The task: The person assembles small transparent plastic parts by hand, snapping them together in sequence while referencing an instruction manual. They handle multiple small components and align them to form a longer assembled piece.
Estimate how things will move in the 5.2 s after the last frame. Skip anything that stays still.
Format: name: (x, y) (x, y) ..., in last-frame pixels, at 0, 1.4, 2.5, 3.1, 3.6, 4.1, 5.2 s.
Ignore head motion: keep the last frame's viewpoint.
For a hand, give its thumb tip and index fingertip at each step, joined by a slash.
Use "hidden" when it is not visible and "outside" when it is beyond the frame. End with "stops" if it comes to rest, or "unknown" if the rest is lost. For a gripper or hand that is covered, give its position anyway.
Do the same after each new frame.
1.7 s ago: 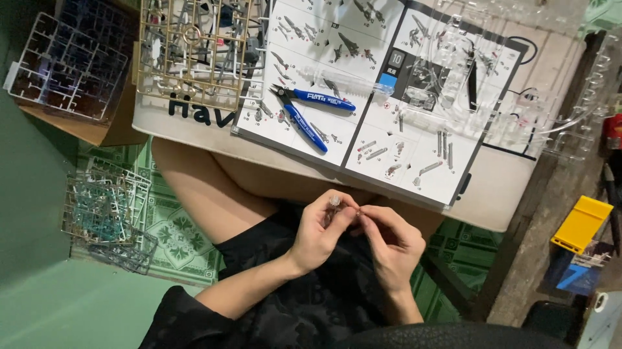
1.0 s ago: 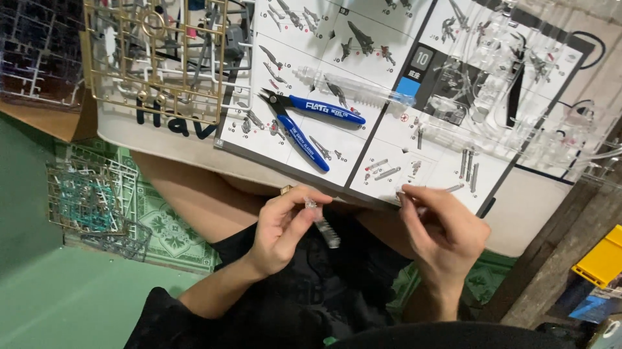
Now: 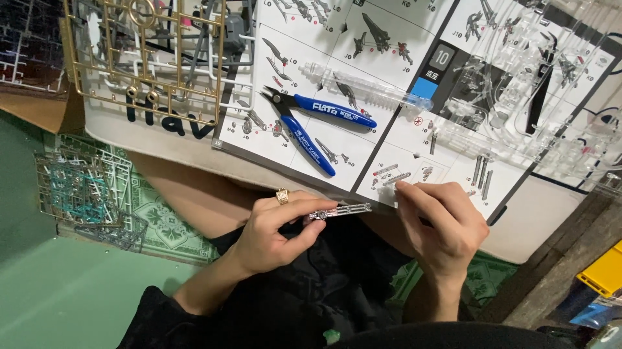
long clear plastic arm piece: (340, 210) (347, 230) (354, 223) (361, 235) (351, 239) (352, 248) (353, 256)
tiny clear plastic joint piece: (397, 187) (394, 195) (389, 203) (375, 222) (364, 245) (361, 254) (361, 257)
left hand: (323, 219)/(336, 205) (328, 236)/(344, 219) (336, 227)/(342, 209) (340, 237)/(347, 219) (344, 244)/(354, 229) (345, 257)/(355, 238) (347, 265)/(356, 248)
right hand: (407, 186)/(397, 186) (398, 206)/(402, 197) (394, 208)/(397, 203) (377, 232)/(380, 223) (369, 259)/(371, 246) (365, 266)/(366, 255) (360, 268)/(369, 260)

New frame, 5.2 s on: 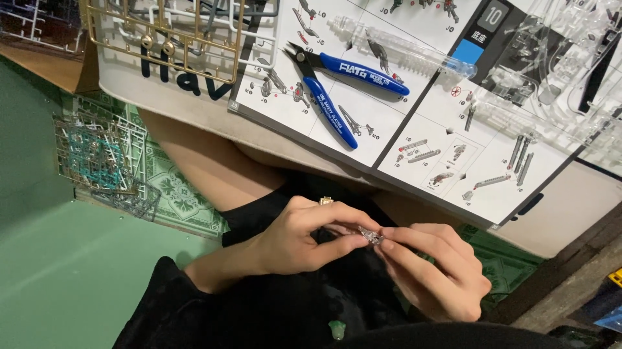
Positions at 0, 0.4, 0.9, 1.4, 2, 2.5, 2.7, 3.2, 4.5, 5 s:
long clear plastic arm piece: (369, 236) (376, 236) (383, 236) (360, 205) (355, 196) (365, 193) (371, 197) (375, 198) (375, 208) (377, 211)
tiny clear plastic joint piece: (377, 238) (395, 240) (404, 192) (396, 176) (385, 157) (406, 195) (407, 200) (394, 207) (382, 209) (385, 212)
left hand: (361, 245)/(373, 228) (359, 244)/(370, 223) (365, 243)/(374, 223) (338, 200)/(347, 182) (331, 193)/(337, 176) (343, 197)/(352, 179) (352, 202)/(362, 183) (360, 205)/(370, 185) (369, 217)/(383, 199) (372, 219)/(381, 202)
right hand: (374, 250)/(385, 242) (392, 248)/(407, 239) (405, 250)/(418, 241) (415, 171)/(410, 172) (394, 152)/(390, 154) (404, 202)/(414, 196) (403, 208)/(413, 200) (394, 215)/(403, 205) (385, 220)/(393, 211) (387, 221)/(393, 214)

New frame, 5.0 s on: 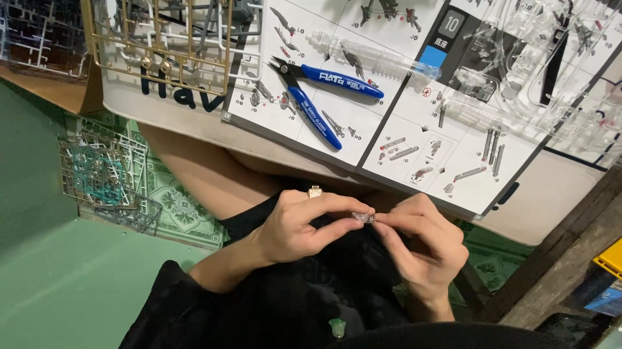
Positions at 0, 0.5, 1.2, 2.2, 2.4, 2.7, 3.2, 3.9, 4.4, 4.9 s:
long clear plastic arm piece: (363, 217) (364, 223) (381, 234) (357, 242) (359, 250) (358, 266) (357, 266) (351, 257) (359, 246) (359, 243)
left hand: (358, 224)/(365, 208) (357, 229)/(368, 215) (357, 236)/(362, 220) (366, 253)/(373, 242) (357, 266)/(368, 249) (349, 274)/(357, 262) (348, 279)/(350, 268) (346, 268)/(347, 250) (352, 255)/(358, 236) (348, 248)/(353, 234)
right hand: (374, 227)/(379, 220) (373, 232)/(379, 226) (376, 241)/(392, 223) (379, 247)/(374, 242) (381, 252)/(376, 245) (381, 270)/(377, 262) (372, 270)/(383, 260) (366, 265)/(371, 251) (371, 254)/(373, 239) (370, 251)/(368, 238)

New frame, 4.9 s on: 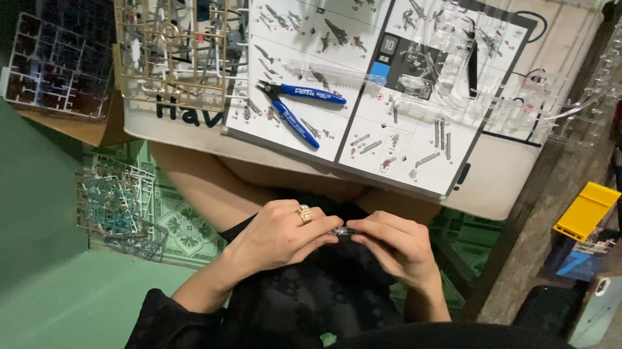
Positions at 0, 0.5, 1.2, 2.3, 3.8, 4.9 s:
long clear plastic arm piece: (343, 231) (342, 227) (344, 244) (351, 267) (343, 259) (341, 255)
left hand: (334, 235)/(337, 222) (338, 231)/(341, 215) (330, 252)/(340, 234) (344, 270)/(338, 256) (341, 265)/(351, 251) (340, 264)/(337, 248)
right hand: (355, 239)/(351, 226) (358, 230)/(352, 221) (359, 244)/(350, 235) (360, 274)/(364, 260) (356, 263)/(364, 259) (358, 260)/(365, 251)

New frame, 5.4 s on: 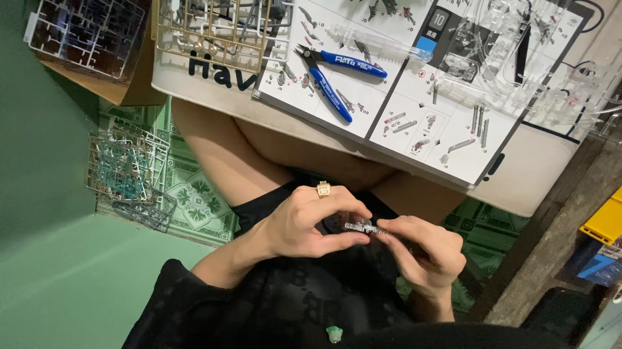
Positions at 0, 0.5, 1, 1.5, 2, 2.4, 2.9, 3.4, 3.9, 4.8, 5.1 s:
long clear plastic arm piece: (364, 228) (368, 221) (375, 218) (376, 211) (368, 217) (371, 227) (372, 238) (369, 231) (371, 228) (357, 223) (376, 226)
left hand: (364, 241)/(365, 216) (356, 222)/(351, 213) (361, 226)/(352, 211) (370, 218)/(351, 211) (356, 222)/(360, 208) (357, 232)/(366, 224) (358, 241)/(368, 233) (349, 221)/(358, 209) (356, 230)/(365, 220) (360, 226)/(364, 216) (355, 220)/(370, 214)
right hand: (378, 236)/(385, 224) (381, 233)/(384, 218) (382, 223)/(375, 208) (386, 217)/(380, 205) (374, 222)/(371, 209) (382, 230)/(372, 218) (381, 236)/(371, 221) (382, 237)/(374, 222) (384, 235)/(377, 220) (374, 228)/(367, 215) (369, 232)/(366, 214)

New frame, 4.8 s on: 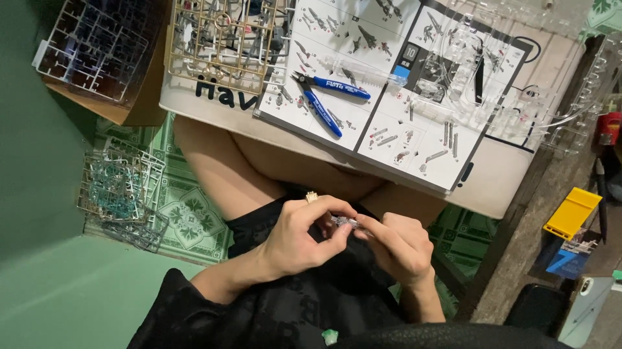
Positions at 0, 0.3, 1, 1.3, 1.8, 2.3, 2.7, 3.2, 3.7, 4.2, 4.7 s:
long clear plastic arm piece: (346, 222) (362, 226) (353, 221) (351, 210) (354, 189) (367, 177) (363, 179) (358, 191) (357, 196) (360, 207) (364, 206)
long clear ridged plastic strip: (434, 111) (434, 111) (434, 111) (434, 111) (434, 111) (434, 110) (413, 170) (362, 181) (352, 180) (356, 187) (361, 188)
left hand: (349, 225)/(352, 216) (345, 219)/(357, 213) (343, 224)/(350, 210) (345, 218)/(351, 207) (346, 187)/(350, 186) (343, 177)/(358, 170) (339, 188)/(361, 173) (341, 205)/(360, 184) (343, 208)/(356, 185) (340, 216)/(352, 194) (342, 214)/(355, 194)
right hand: (361, 226)/(355, 215) (356, 234)/(352, 217) (356, 233)/(356, 212) (356, 223)/(355, 206) (426, 141)/(423, 128) (435, 125)/(431, 123) (416, 187)/(420, 177) (375, 197)/(371, 188) (374, 203)/(368, 194) (371, 208)/(369, 210) (378, 213)/(388, 199)

